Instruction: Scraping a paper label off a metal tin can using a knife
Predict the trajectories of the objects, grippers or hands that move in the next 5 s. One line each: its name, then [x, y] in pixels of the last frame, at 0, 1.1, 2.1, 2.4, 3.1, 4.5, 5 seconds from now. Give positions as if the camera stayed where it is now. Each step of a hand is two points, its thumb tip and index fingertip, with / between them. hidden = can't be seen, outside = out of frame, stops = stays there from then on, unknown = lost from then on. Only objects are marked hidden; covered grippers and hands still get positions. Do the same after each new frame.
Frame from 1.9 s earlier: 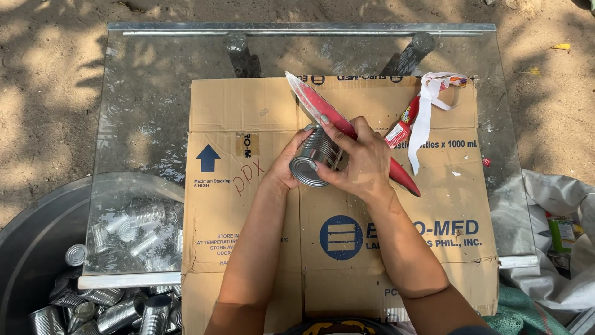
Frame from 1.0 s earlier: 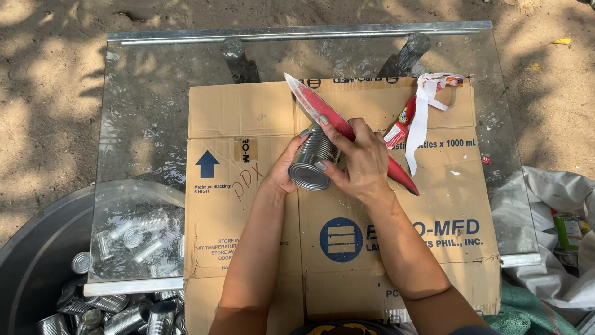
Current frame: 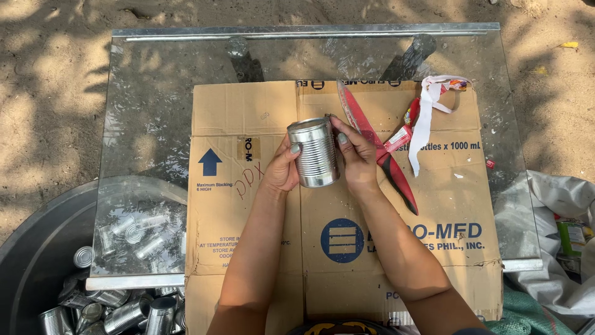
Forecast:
ribbed silver tin can: [312, 153] [310, 155] [314, 165] [311, 164] [314, 163] [312, 165] [311, 158]
red kitchen knife: [376, 146] [373, 136] [354, 149] [352, 151] [352, 149] [351, 151] [373, 146]
left hand: [300, 152]/[302, 128] [293, 134]/[314, 136] [301, 139]/[321, 147] [299, 137]/[320, 144] [302, 137]/[321, 145] [301, 137]/[321, 143] [296, 137]/[317, 138]
right hand: [340, 136]/[334, 120] [375, 141]/[372, 134] [316, 195]/[329, 129] [314, 184]/[327, 129] [313, 184]/[332, 125] [342, 150]/[329, 136] [369, 142]/[352, 127]

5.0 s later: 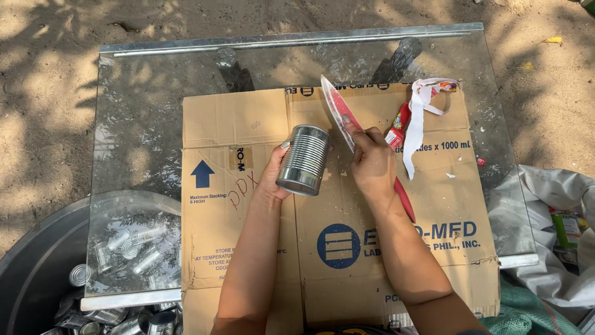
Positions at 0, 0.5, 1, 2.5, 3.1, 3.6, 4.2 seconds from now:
ribbed silver tin can: [304, 160] [317, 161] [316, 163] [307, 145] stops
red kitchen knife: [365, 147] [367, 160] [367, 159] [331, 130] stops
left hand: [289, 139]/[310, 139] [308, 159]/[310, 119] [299, 153]/[312, 121] [285, 146]/[294, 114] stops
right hand: [362, 143]/[345, 128] [306, 166]/[343, 113] [341, 141]/[335, 124] [300, 162]/[306, 117] [301, 161]/[305, 121] stops

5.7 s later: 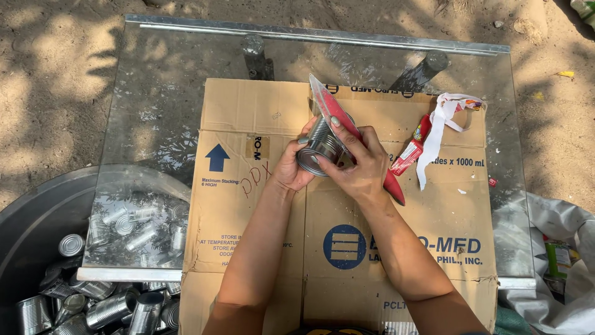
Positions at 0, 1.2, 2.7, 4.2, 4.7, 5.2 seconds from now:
ribbed silver tin can: [324, 145] [326, 144] [325, 149] [330, 149] stops
red kitchen knife: [356, 139] [357, 139] [357, 141] [363, 146] [376, 137] [368, 140]
left hand: [303, 141]/[314, 117] [307, 145]/[318, 116] [308, 145]/[318, 118] [312, 147]/[321, 122] [324, 162]/[325, 118] [315, 173]/[324, 121]
right hand: [318, 156]/[334, 122] [322, 161]/[335, 123] [321, 159]/[335, 126] [326, 159]/[339, 126] [337, 155]/[359, 116] [332, 161]/[349, 123]

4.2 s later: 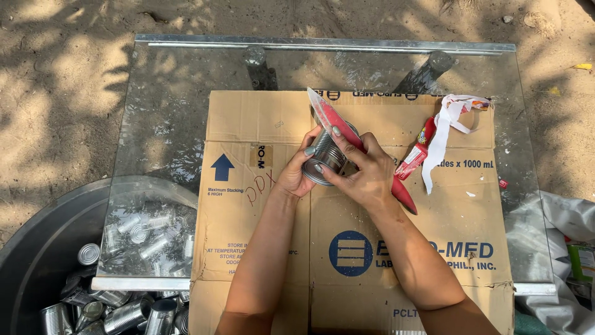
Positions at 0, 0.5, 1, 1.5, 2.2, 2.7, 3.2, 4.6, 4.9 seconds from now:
red kitchen knife: [361, 150] [372, 140] [365, 143] stops
left hand: [311, 152]/[320, 127] [323, 167]/[323, 123] [316, 178]/[323, 126] [314, 181]/[321, 125] [315, 185]/[321, 122] stops
right hand: [324, 164]/[335, 131] [335, 159]/[354, 120] [330, 165]/[344, 127] [329, 166]/[341, 129] [329, 167]/[346, 130] [326, 169]/[333, 129] stops

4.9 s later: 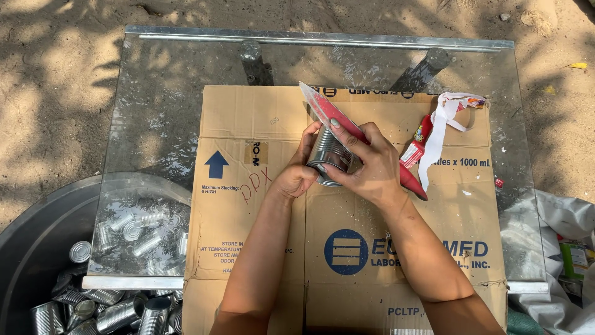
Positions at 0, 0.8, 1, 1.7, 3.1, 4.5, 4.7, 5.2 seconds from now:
ribbed silver tin can: [332, 153] [331, 153] [333, 153] [327, 142] [326, 144] [323, 138] stops
red kitchen knife: [363, 140] [362, 138] [363, 141] [379, 138] [382, 135] [353, 147] stops
left hand: [313, 184]/[321, 123] [314, 182]/[321, 123] [313, 182]/[322, 122] [330, 179]/[309, 114] [327, 178]/[313, 117] [317, 174]/[307, 113] stops
right hand: [327, 165]/[332, 125] [324, 168]/[336, 123] [325, 167]/[335, 124] [359, 132]/[359, 121] [384, 122]/[381, 90] [323, 163]/[319, 138] stops

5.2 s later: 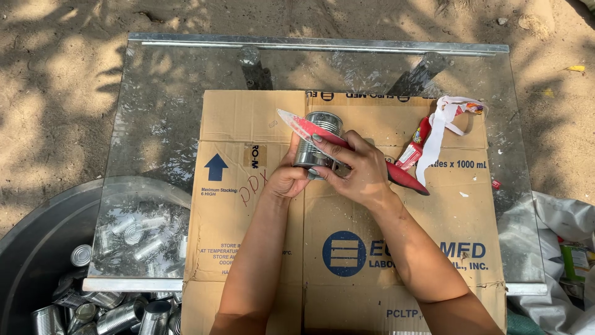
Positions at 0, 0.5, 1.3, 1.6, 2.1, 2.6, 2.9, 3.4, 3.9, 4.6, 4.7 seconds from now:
ribbed silver tin can: [319, 142] [319, 143] [320, 146] [321, 145] [322, 147] [324, 148] [324, 147] [323, 148] [327, 149] stops
red kitchen knife: [351, 152] [352, 153] [353, 155] [353, 160] [356, 157] [358, 159] [358, 160] [356, 160] [360, 159] stops
right hand: [318, 167]/[314, 140] [321, 170]/[315, 142] [319, 173]/[316, 145] [320, 170]/[314, 154] [320, 172]/[320, 148] [320, 176]/[320, 152] [323, 172]/[321, 154] [318, 175]/[316, 149] [321, 175]/[318, 149] stops

